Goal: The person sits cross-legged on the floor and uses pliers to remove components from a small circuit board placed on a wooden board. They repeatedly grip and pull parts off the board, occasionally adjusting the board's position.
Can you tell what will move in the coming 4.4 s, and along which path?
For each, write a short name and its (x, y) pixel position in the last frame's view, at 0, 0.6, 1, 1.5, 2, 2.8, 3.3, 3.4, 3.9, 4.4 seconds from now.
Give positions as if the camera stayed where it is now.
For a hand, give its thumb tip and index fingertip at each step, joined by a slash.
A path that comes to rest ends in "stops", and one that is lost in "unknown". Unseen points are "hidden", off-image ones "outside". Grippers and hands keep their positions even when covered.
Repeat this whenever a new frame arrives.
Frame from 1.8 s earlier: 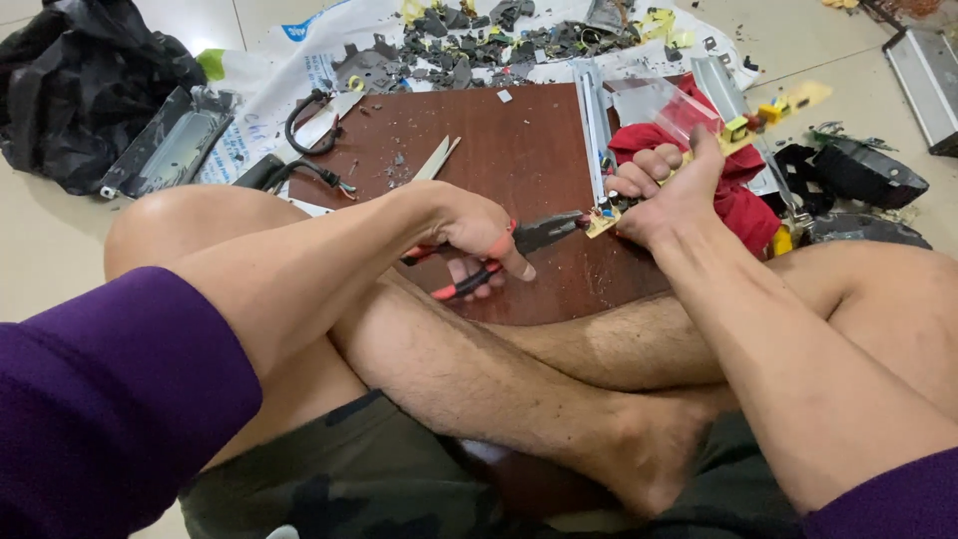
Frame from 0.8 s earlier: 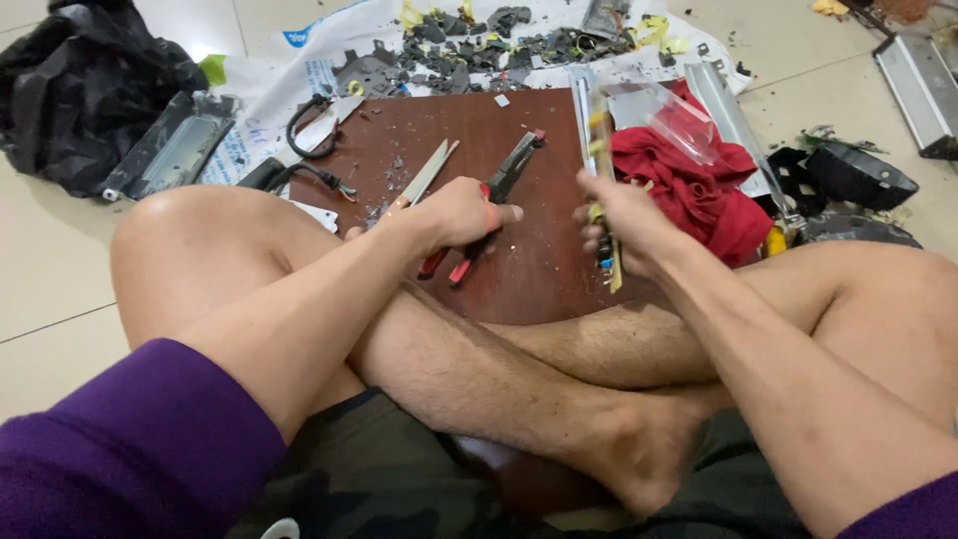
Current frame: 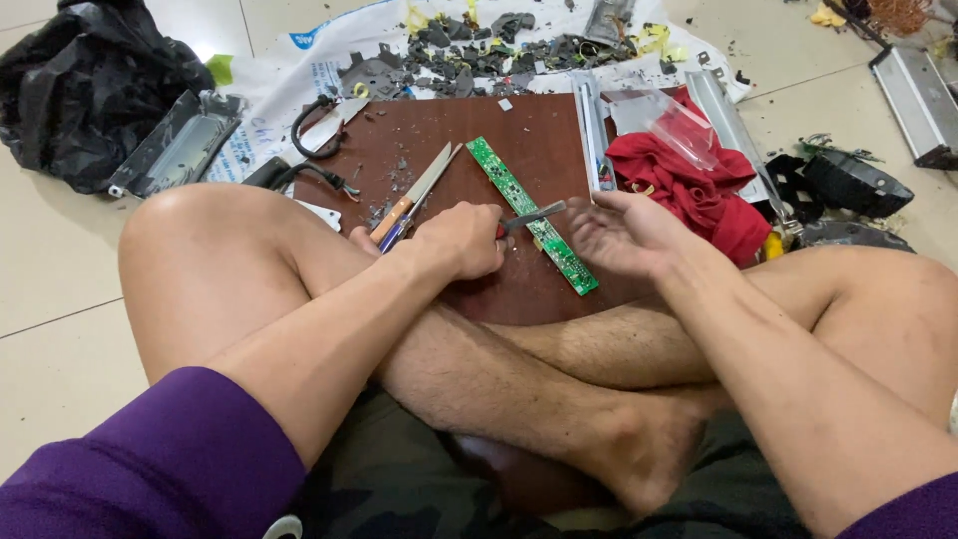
red and black pliers: (510, 225) (508, 214) (488, 192) (477, 196) (474, 191) (457, 207) (440, 183) (450, 183) (432, 196) (432, 196)
long narrow circuit board: (531, 216) (531, 216) (528, 202) (530, 227) (536, 226) (547, 247) (554, 242) (556, 244) (574, 254) (561, 251)
blue and orange screwdriver: hidden (646, 241) (646, 241) (646, 241) (646, 241) (646, 241) (646, 241) (646, 241) (636, 233) (524, 221)
left hand: (495, 246)/(487, 238) (496, 238)/(487, 231) (479, 216)/(454, 216) (466, 219)/(447, 216) (458, 213)/(446, 225) (436, 200)/(425, 203) (437, 189)/(409, 188) (437, 186)/(417, 181) (518, 237)/(519, 236) (532, 224)/(526, 234)
right hand: (596, 192)/(575, 200) (655, 171)/(646, 185) (557, 267)/(574, 252) (580, 254)/(573, 246) (572, 261)/(584, 244) (562, 266)/(571, 248) (561, 263)/(563, 233) (565, 254)/(571, 237) (640, 250)/(657, 235) (536, 205)/(535, 233)

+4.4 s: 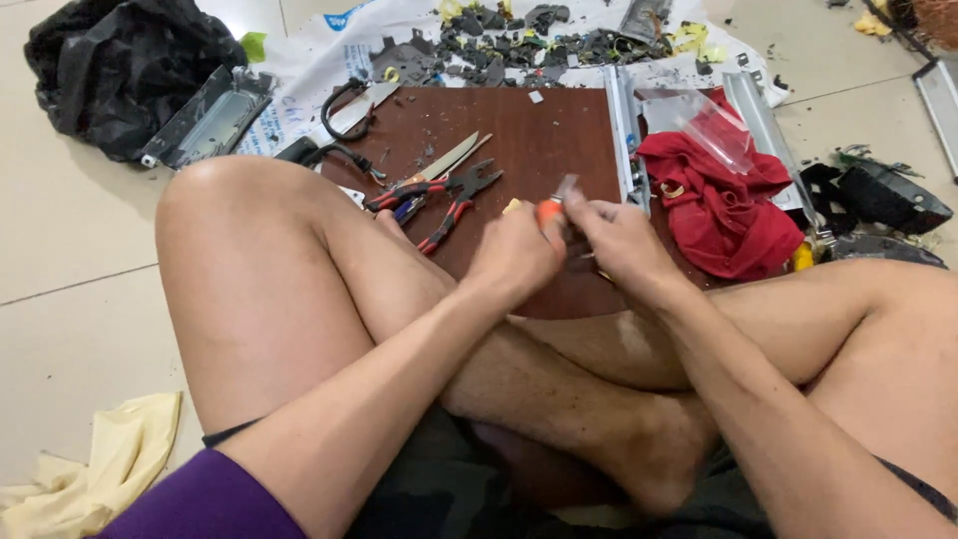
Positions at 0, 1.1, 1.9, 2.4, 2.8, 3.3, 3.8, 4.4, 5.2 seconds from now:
long narrow circuit board: (579, 249) (544, 227) (548, 232) (545, 228) (547, 231) (549, 229) (553, 227) (549, 228) (523, 227)
blue and orange screwdriver: (549, 214) (513, 215) hidden hidden (517, 222) (522, 227) hidden hidden hidden
left hand: (552, 220)/(544, 230) (514, 236)/(486, 233) (513, 226)/(491, 242) (513, 224)/(490, 241) (513, 231)/(518, 239) (529, 223)/(524, 244) (543, 217)/(518, 228) (513, 220)/(478, 227) (517, 253)/(499, 254)
right hand: (557, 202)/(554, 230) (542, 241)/(548, 214) (542, 239)/(545, 222) (533, 235)/(546, 221) (536, 238)/(548, 223) (539, 239)/(556, 226) (542, 239)/(559, 224) (531, 240)/(555, 221) (523, 204)/(537, 203)

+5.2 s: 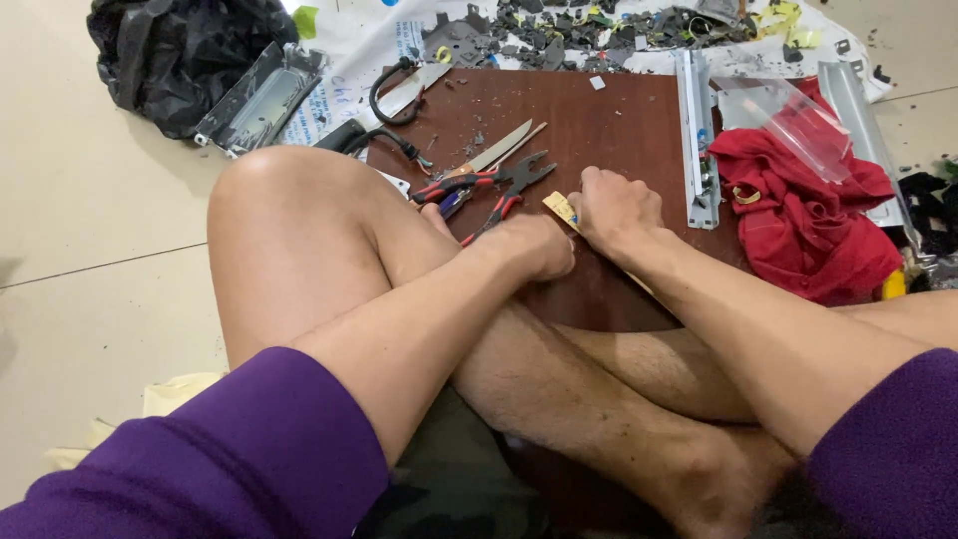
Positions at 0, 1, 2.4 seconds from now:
red and black pliers: (504, 183) (562, 181) (571, 233)
long narrow circuit board: (576, 223) (632, 241) (633, 243)
left hand: (569, 253)/(548, 251) (531, 181)/(530, 161) (577, 236)/(568, 265)
right hand: (579, 198)/(593, 197) (626, 261)/(647, 238) (624, 264)/(644, 241)

